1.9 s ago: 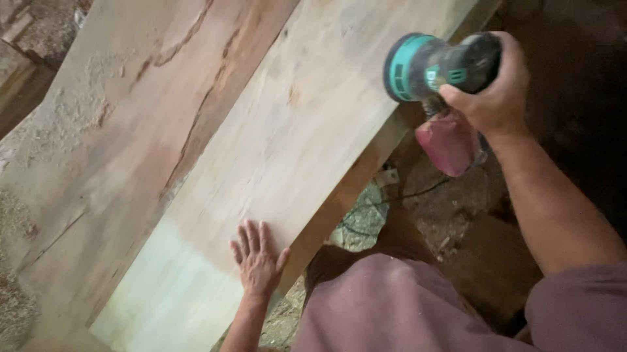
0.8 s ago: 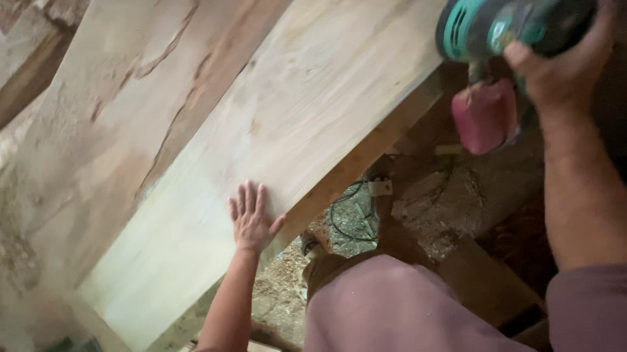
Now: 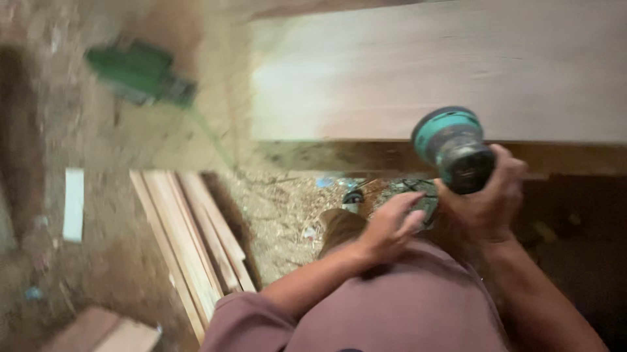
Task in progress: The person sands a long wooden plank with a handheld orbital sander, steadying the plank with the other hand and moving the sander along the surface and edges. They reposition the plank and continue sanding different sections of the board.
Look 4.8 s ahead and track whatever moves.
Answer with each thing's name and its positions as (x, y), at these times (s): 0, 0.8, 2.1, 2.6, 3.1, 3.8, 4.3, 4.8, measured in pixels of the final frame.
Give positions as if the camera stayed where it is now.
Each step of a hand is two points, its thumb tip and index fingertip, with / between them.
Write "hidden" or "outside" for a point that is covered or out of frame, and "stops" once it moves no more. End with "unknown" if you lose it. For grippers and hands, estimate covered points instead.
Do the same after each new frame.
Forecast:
teal orbital sander with red dust bag: (454, 152) (268, 144) outside outside outside outside outside outside
long pale wooden plank: (480, 76) (480, 76) (480, 76) (480, 76) (520, 61) (530, 56) (577, 34) (572, 45)
left hand: (417, 215)/(418, 197) (256, 179)/(248, 165) (603, 104)/(600, 65) outside outside outside outside outside
right hand: (440, 180)/(493, 148) (259, 162)/(249, 135) outside outside outside outside outside outside

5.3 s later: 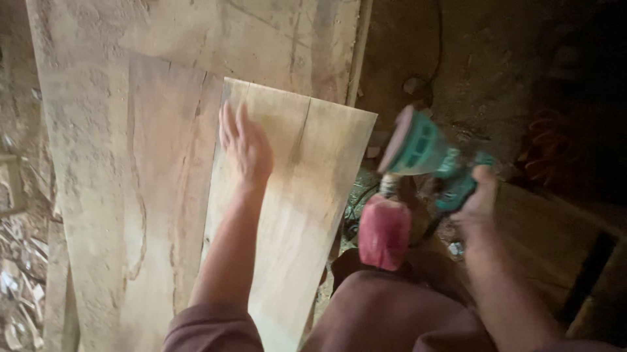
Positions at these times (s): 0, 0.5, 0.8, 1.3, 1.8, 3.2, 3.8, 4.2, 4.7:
teal orbital sander with red dust bag: (436, 158) (418, 164) (424, 151) (413, 160) (499, 115) (448, 99) (445, 85) (412, 78) (295, 33)
long pale wooden plank: (269, 244) (275, 241) (277, 240) (270, 243) (255, 249) (263, 282) stops
left hand: (254, 125)/(241, 103) (260, 132)/(244, 110) (261, 133)/(245, 111) (255, 136)/(241, 114) (376, 115)/(370, 119) (300, 154)/(292, 147) (308, 195)/(288, 185) (266, 189)/(238, 187) (253, 185)/(220, 190)
right hand: (473, 168)/(461, 159) (454, 169)/(437, 153) (460, 156)/(451, 153) (446, 162)/(428, 146) (541, 96)/(520, 88) (478, 61)/(448, 62) (464, 57)/(441, 25) (426, 66)/(414, 12) (290, 9)/outside

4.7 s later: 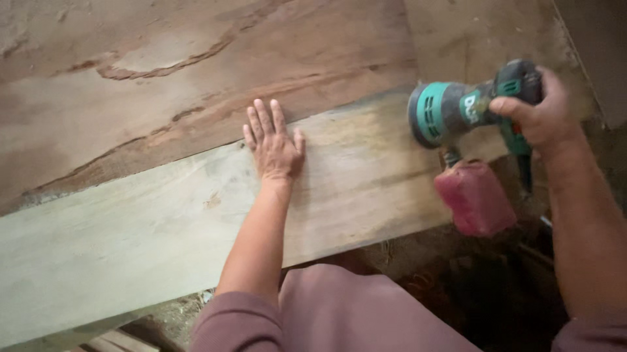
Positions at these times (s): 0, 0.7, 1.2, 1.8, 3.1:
teal orbital sander with red dust bag: (468, 110) (462, 87) (458, 70) (468, 274) (480, 254)
left hand: (298, 131)/(270, 101) (300, 139)/(272, 109) (294, 133)/(266, 103) (364, 166)/(374, 136) (368, 91)/(360, 54)

